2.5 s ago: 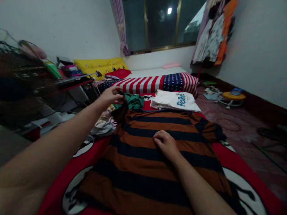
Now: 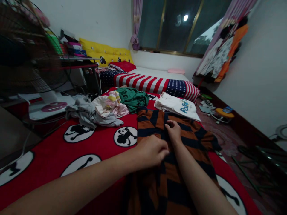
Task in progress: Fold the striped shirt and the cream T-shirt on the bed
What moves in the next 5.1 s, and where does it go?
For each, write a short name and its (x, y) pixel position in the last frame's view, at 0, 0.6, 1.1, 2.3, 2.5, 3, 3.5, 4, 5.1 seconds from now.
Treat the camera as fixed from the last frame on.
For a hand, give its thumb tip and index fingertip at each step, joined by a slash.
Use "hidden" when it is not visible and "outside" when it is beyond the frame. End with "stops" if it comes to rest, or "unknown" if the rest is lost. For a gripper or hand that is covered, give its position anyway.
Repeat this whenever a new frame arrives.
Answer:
brown and navy striped shirt: (173, 152) (170, 145) (168, 141) (170, 137) (165, 139) (167, 153) (165, 151) (169, 144) (174, 145)
left hand: (165, 152)/(165, 153) (153, 138)/(153, 128) (155, 139)/(153, 127) (155, 139)/(154, 128) (155, 139)/(154, 128) (153, 138)/(153, 128) (144, 129)/(148, 127) (139, 134)/(147, 133) (136, 140)/(140, 144)
right hand: (166, 124)/(167, 122) (170, 128)/(168, 125) (159, 113)/(159, 111) (145, 107)/(145, 105) (149, 108)/(149, 104) (155, 125)/(155, 117) (154, 189)/(150, 178) (177, 157)/(174, 157) (173, 182)/(177, 169)

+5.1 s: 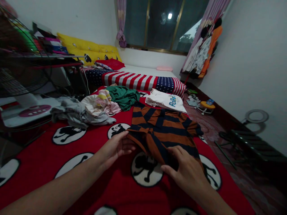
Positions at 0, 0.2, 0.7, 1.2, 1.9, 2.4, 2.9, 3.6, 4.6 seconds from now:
brown and navy striped shirt: (164, 134) (163, 135) (163, 137) (161, 133) (160, 135) (159, 137) (160, 148) (148, 144) (144, 140)
left hand: (129, 133)/(133, 136) (127, 130)/(130, 133) (133, 142)/(132, 131) (124, 125)/(123, 124) (118, 126)/(116, 125) (97, 137)/(97, 129) (135, 132)/(135, 129) unknown
right hand: (164, 164)/(167, 153) (175, 153)/(176, 158) (182, 178)/(180, 178) (194, 148)/(191, 143) (220, 167)/(217, 165) (217, 153)/(214, 156) (191, 154)/(190, 156) (194, 161)/(192, 159) (166, 116)/(167, 112)

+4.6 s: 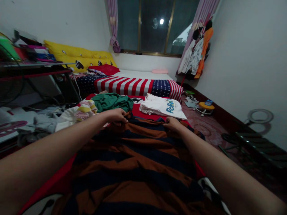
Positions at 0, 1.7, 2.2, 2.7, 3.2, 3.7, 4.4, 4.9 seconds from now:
brown and navy striped shirt: (139, 158) (147, 137) (146, 143) (147, 159) (145, 157) (145, 159) (149, 158) (148, 158)
left hand: (128, 122)/(127, 120) (92, 144)/(96, 154) (88, 157)/(95, 148) unknown
right hand: (163, 125)/(164, 121) (198, 153)/(192, 161) (201, 169)/(196, 161) (197, 188)/(194, 177) (181, 177)/(181, 174) (169, 213)/(167, 207) outside (203, 183)/(205, 184)

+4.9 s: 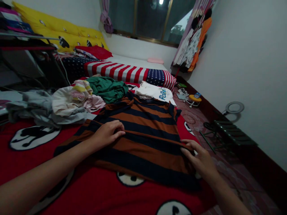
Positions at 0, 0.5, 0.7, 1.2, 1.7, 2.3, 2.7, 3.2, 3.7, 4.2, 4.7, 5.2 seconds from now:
brown and navy striped shirt: (141, 134) (139, 134) (141, 132) (139, 130) (139, 130) (129, 126) (128, 126) (128, 126) (141, 128) (143, 126) (143, 126) (147, 123)
left hand: (124, 132)/(123, 132) (127, 156)/(135, 145) (125, 172)/(138, 157) (134, 141)/(136, 127) (134, 140)/(135, 127) (94, 114)/(89, 103) (93, 124)/(91, 125) (83, 131)/(83, 130) (121, 142)/(123, 140) (129, 119)/(129, 111) (130, 120)/(130, 112) (130, 120)/(128, 110)
right hand: (182, 147)/(183, 149) (177, 176)/(175, 174) (182, 183)/(181, 187) (148, 147)/(148, 147) unknown

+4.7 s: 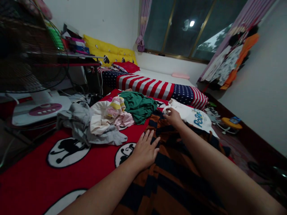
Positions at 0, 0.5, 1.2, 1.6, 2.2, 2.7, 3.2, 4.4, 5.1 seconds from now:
brown and navy striped shirt: (177, 161) (177, 155) (177, 171) (177, 171) (184, 180) (187, 181) (192, 182) (182, 173) (175, 174)
left hand: (159, 149)/(160, 138) (160, 149)/(157, 135) (161, 150)/(160, 137) (150, 149)/(154, 142) outside/(145, 210) outside (168, 147)/(169, 139) (169, 151)/(171, 143) (168, 147)/(170, 138)
right hand: (165, 116)/(165, 110) (160, 112)/(159, 111) (165, 151)/(163, 137) (166, 159)/(165, 145) (165, 169)/(159, 158) (166, 183)/(158, 185) (171, 173)/(163, 173) (246, 150)/(245, 151) outside/(240, 204)

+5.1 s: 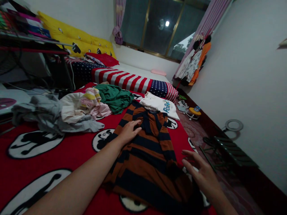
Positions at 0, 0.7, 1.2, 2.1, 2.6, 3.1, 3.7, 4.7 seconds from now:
brown and navy striped shirt: (146, 146) (149, 149) (145, 148) (147, 149) (141, 147) (140, 147) stops
left hand: (141, 128)/(143, 122) (152, 127)/(152, 124) (170, 156)/(165, 157) (163, 149)/(160, 147) (151, 175)/(142, 177) (149, 173)/(143, 174) (142, 169)/(141, 157) (153, 152)/(154, 144)
right hand: (183, 159)/(182, 152) (170, 204)/(171, 186) (177, 204)/(172, 197) (152, 196)/(147, 189) (155, 136)/(155, 131) (151, 110)/(152, 114) (159, 146)/(156, 146) (164, 155)/(161, 153)

